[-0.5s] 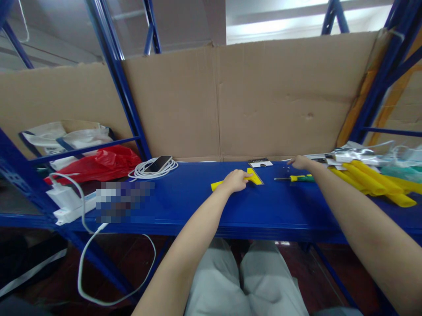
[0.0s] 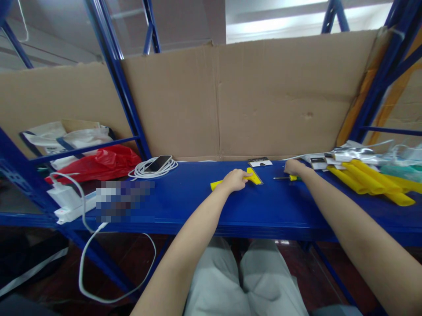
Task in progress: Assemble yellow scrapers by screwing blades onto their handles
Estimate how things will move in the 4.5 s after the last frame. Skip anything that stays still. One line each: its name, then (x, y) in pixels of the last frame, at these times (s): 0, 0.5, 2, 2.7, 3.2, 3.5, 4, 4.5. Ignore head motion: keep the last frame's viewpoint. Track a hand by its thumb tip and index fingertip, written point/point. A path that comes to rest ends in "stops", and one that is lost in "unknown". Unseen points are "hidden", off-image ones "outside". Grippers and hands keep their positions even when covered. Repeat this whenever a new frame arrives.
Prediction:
left hand: (246, 180)/(251, 174) (246, 180)/(252, 174) (247, 179)/(253, 174) (243, 174)/(249, 171) (242, 177)/(244, 163) (239, 175)/(244, 164) (240, 175)/(244, 163) (238, 167)/(238, 162)

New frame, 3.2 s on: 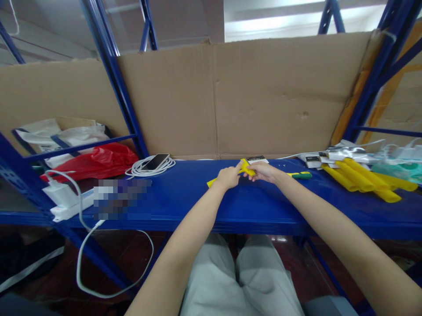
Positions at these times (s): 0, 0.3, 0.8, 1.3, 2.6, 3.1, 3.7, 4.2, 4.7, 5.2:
left hand: (238, 175)/(241, 161) (236, 174)/(241, 163) (236, 173)/(241, 161) (235, 166)/(235, 161) (241, 174)/(241, 171) stops
right hand: (245, 168)/(241, 170) (245, 168)/(241, 170) (249, 162)/(247, 167) (287, 169)/(283, 164) unknown

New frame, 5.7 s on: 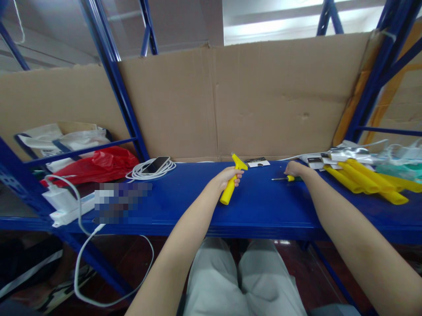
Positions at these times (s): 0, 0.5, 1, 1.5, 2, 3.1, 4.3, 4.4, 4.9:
left hand: (244, 174)/(241, 170) (245, 173)/(242, 170) (246, 172)/(244, 169) (247, 173)/(245, 169) (248, 170)/(244, 168) (246, 168)/(244, 167) (237, 169)/(236, 167) stops
right hand: (284, 173)/(285, 177) (267, 162)/(270, 168) (248, 164)/(249, 168) (247, 164)/(249, 168) (250, 161)/(249, 163) (254, 163)/(250, 163) (250, 177)/(250, 180) stops

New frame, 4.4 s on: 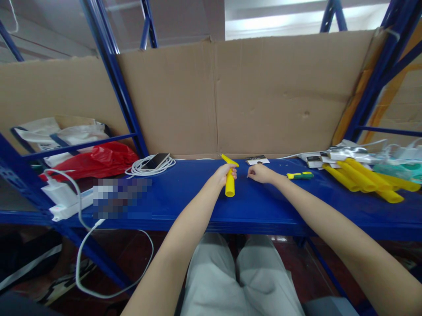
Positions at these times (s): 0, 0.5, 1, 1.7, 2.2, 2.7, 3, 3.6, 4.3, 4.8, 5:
green and yellow screwdriver: (293, 176) (293, 176) (293, 176) (293, 176) (293, 176) (293, 176) (293, 176) (293, 176) (283, 174) (265, 172) (262, 169)
left hand: (237, 167)/(236, 164) (237, 167)/(236, 164) (238, 167)/(237, 165) (244, 167)/(243, 165) (246, 165)/(243, 164) (245, 168)/(245, 166) (247, 169)/(247, 165) (236, 168)/(236, 165) (236, 170)/(235, 167) stops
right hand: (250, 175)/(248, 178) (248, 177)/(248, 178) (252, 179)/(250, 180) (247, 159)/(250, 162) (245, 158)/(250, 160) (245, 163)/(251, 160) (247, 163)/(253, 160) (274, 166)/(275, 165) (287, 176)/(287, 177) (268, 175)/(268, 173) (265, 172)/(265, 171)

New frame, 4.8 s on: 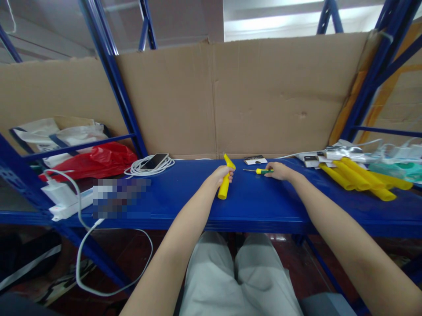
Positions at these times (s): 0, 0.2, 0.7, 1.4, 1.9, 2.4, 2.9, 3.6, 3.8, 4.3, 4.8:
green and yellow screwdriver: (262, 171) (259, 169) (256, 168) (258, 168) (258, 167) (257, 166) (255, 165) (252, 167) (250, 167) stops
right hand: (266, 174)/(265, 172) (263, 172)/(263, 170) (259, 171)/(260, 169) (261, 171)/(261, 168) (261, 170)/(261, 167) (260, 169)/(259, 167) (257, 159)/(259, 160) (260, 158)/(259, 163) (258, 166)/(257, 163) (255, 160)/(255, 163) (260, 155)/(253, 164)

